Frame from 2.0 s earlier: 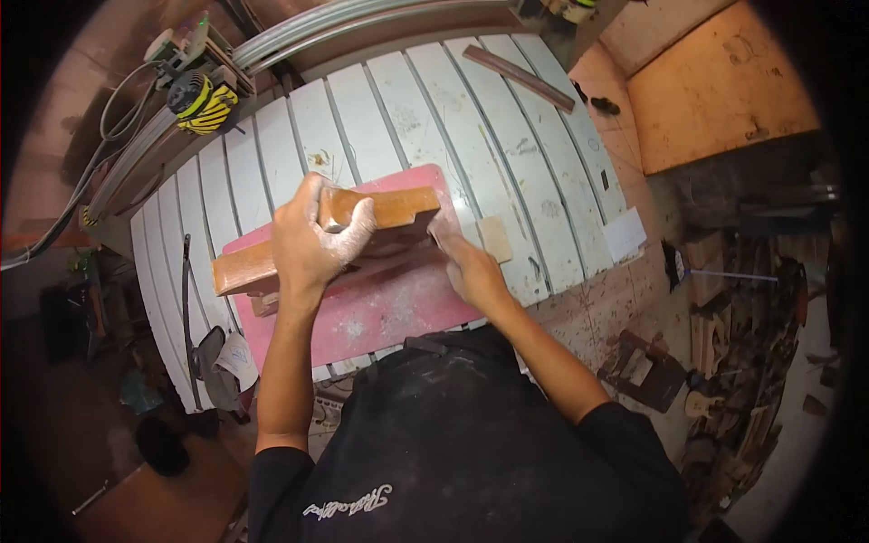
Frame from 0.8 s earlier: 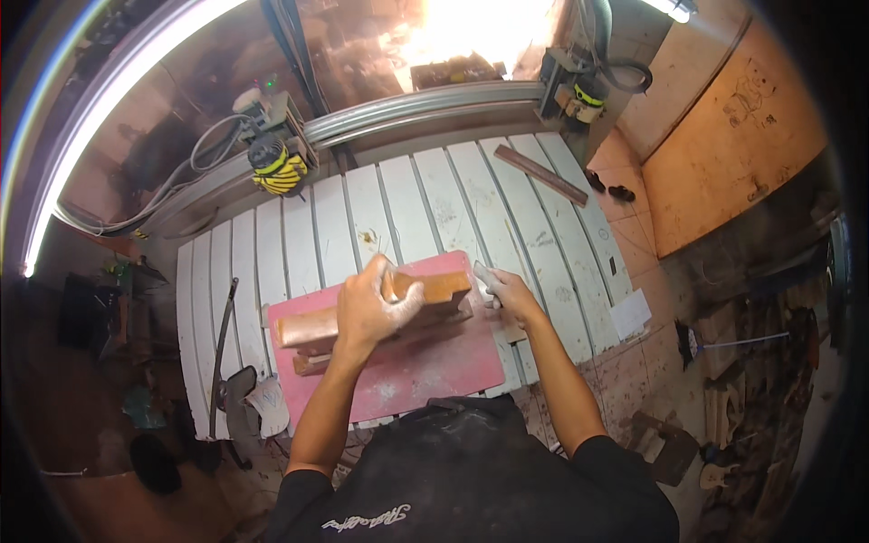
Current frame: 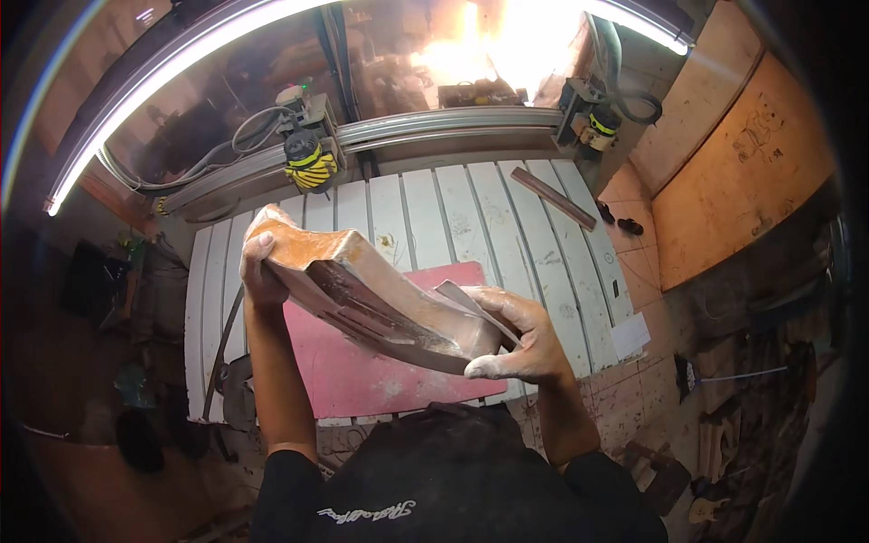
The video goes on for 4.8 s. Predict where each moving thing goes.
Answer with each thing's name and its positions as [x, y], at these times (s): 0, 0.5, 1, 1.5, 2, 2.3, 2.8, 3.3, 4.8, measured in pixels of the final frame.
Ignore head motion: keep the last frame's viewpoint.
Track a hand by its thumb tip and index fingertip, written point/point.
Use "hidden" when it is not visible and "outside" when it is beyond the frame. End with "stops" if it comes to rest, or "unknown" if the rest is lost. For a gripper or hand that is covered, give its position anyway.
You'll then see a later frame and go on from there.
curved wooden workpiece: [373, 299] [333, 305] [292, 311] [290, 308] [291, 317] [289, 311] [288, 306] [312, 278] [309, 273]
folded sandpaper: [472, 310] [426, 322] [379, 339] [375, 335] [371, 341] [366, 337] [362, 345] [373, 345] [459, 332]
left hand: [261, 235]/[283, 221] [235, 268]/[213, 245] [308, 302]/[224, 266] [319, 319]/[222, 266] [370, 384]/[242, 306] [368, 392]/[316, 309] [347, 382]/[325, 329] [346, 377]/[299, 325] [331, 353]/[274, 333]
right hand: [461, 380]/[455, 293] [408, 390]/[406, 304] [364, 402]/[358, 327] [354, 401]/[353, 326] [356, 400]/[348, 327] [349, 401]/[341, 324] [346, 405]/[335, 332] [387, 368]/[366, 342] [472, 336]/[474, 325]

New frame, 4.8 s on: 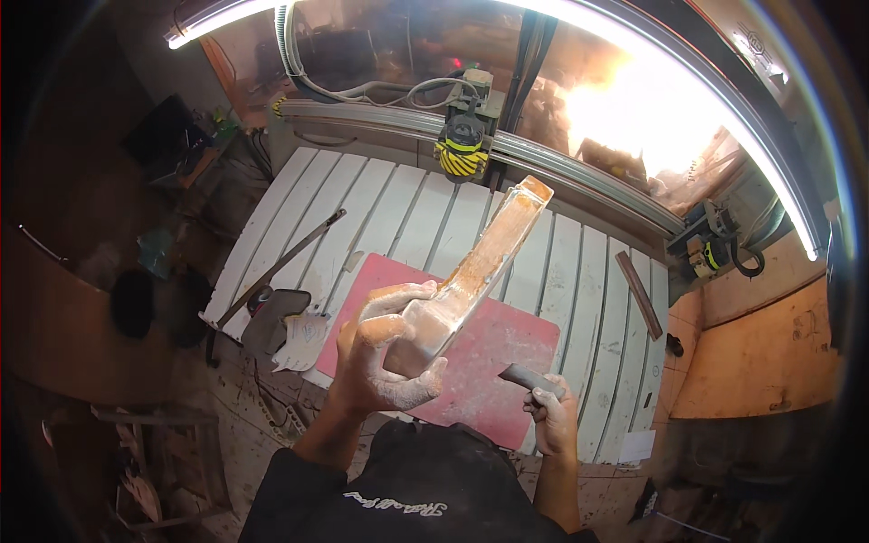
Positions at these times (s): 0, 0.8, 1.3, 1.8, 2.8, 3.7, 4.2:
curved wooden workpiece: [470, 280] [467, 273] [463, 269] [466, 277] [481, 308] [509, 357] [513, 349]
folded sandpaper: [527, 380] [519, 389] [519, 391] [512, 391] [539, 414] [511, 363] [552, 344]
left hand: [442, 361]/[411, 323] [415, 332]/[407, 300] [411, 319]/[401, 292] [408, 326]/[398, 303] [442, 323]/[438, 258] [466, 393]/[488, 352] [476, 375]/[496, 324]
right hand: [536, 389]/[541, 380] [525, 394]/[532, 385] [523, 397]/[530, 389] [519, 395]/[524, 388] [546, 405]/[553, 403] [517, 388]/[514, 365] [548, 373]/[548, 346]

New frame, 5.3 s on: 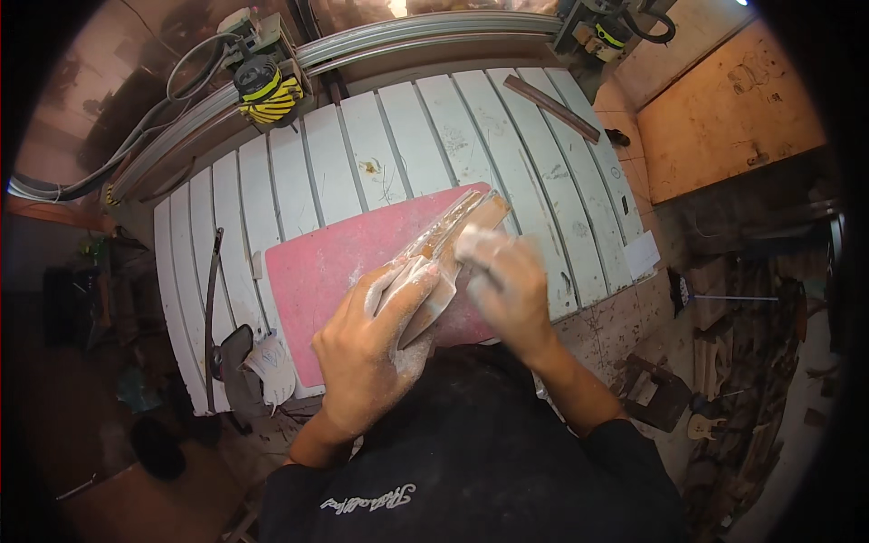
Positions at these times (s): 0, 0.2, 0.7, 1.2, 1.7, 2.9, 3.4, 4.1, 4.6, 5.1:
folded sandpaper: [468, 243] [490, 220] [548, 198] [491, 273] [469, 308] [490, 270] [476, 297] [470, 230] [479, 224] [486, 214]
left hand: [423, 323]/[434, 271] [424, 325]/[424, 276] [430, 329]/[435, 280] [429, 323]/[428, 270] [428, 319]/[420, 269] [430, 317]/[418, 269] [432, 320]/[420, 271] [434, 327]/[424, 276] [434, 329]/[427, 280] [440, 334]/[432, 286]
right hand: [491, 268]/[473, 242] [491, 263]/[472, 240] [544, 226]/[529, 192] [496, 295]/[467, 221] [474, 320]/[431, 249] [488, 286]/[472, 214] [474, 313]/[444, 242] [491, 256]/[466, 233] [494, 262]/[468, 235] [492, 270]/[463, 248]

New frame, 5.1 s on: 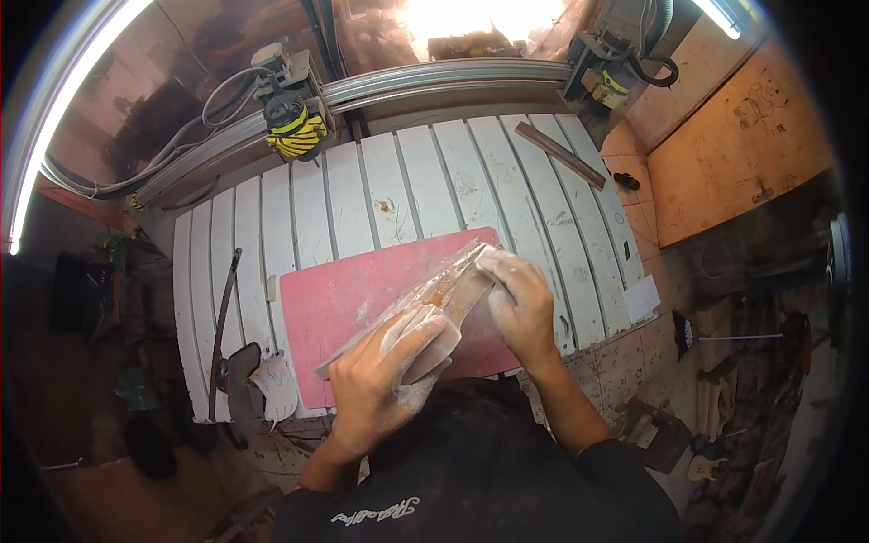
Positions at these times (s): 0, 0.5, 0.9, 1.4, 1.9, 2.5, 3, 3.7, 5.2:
curved wooden workpiece: [432, 301] [435, 304] [433, 302] [431, 300] [432, 301] [434, 303] [424, 297] [425, 281] [427, 295]
folded sandpaper: [487, 259] [495, 259] [464, 296] [463, 295] [465, 291] [500, 254] [454, 355] [430, 288] [477, 260]
right hand: [490, 311]/[465, 289] [504, 298]/[483, 273] [494, 315]/[470, 290] [497, 306]/[473, 285] [498, 304]/[474, 283] [501, 298]/[479, 275] [485, 389]/[460, 371] [455, 348]/[428, 315] [488, 308]/[459, 281]

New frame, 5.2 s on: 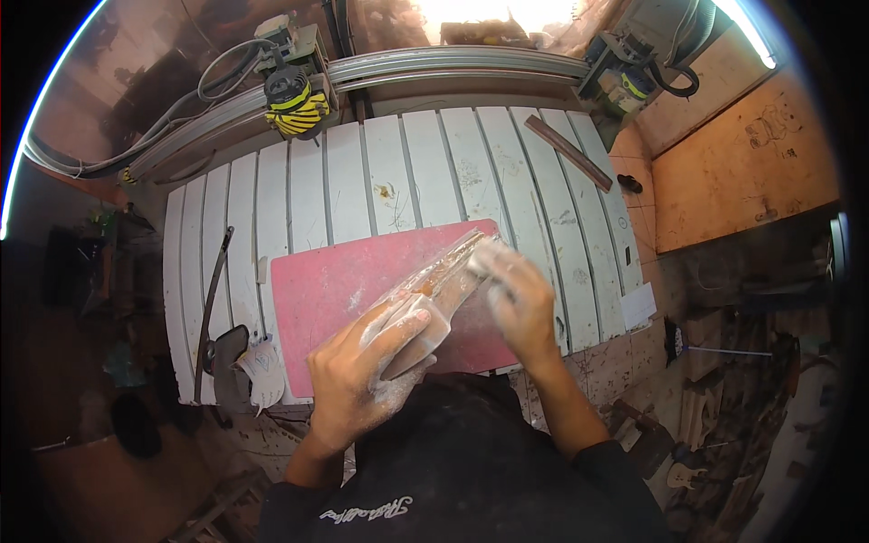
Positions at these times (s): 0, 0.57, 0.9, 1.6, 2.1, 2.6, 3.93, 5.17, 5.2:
curved wooden workpiece: [426, 293] [430, 292] [427, 291] [430, 291] [435, 290] [435, 292] [444, 306] [435, 298] [434, 298]
folded sandpaper: [481, 258] [485, 246] [449, 279] [477, 249] [488, 249] [476, 270] [519, 311] [491, 300] [481, 314]
left hand: [425, 361]/[423, 315] [424, 355]/[418, 307] [417, 348]/[411, 301] [417, 349]/[410, 300] [415, 350]/[408, 303] [417, 353]/[410, 308] [435, 381]/[436, 340] stops
right hand: [488, 308]/[460, 279] [496, 294]/[471, 264] [484, 302]/[456, 271] [484, 296]/[455, 267] [494, 297]/[467, 271] [487, 314]/[462, 281] [520, 295]/[521, 284] [472, 304]/[489, 311] [470, 307]/[487, 315]

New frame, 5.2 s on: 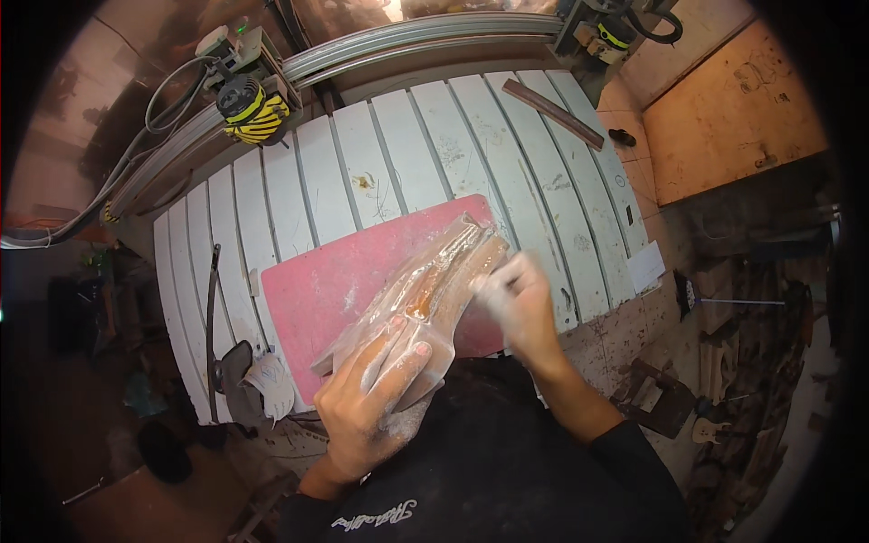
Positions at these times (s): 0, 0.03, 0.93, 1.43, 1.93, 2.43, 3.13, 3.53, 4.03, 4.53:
folded sandpaper: [483, 288] [475, 304] [502, 261] [488, 307] [473, 307] stops
right hand: [463, 295]/[484, 300] [462, 298]/[482, 304] [493, 262]/[510, 268] [471, 289]/[502, 300] [462, 292]/[502, 304] [464, 284]/[497, 301] [454, 293]/[488, 309] stops

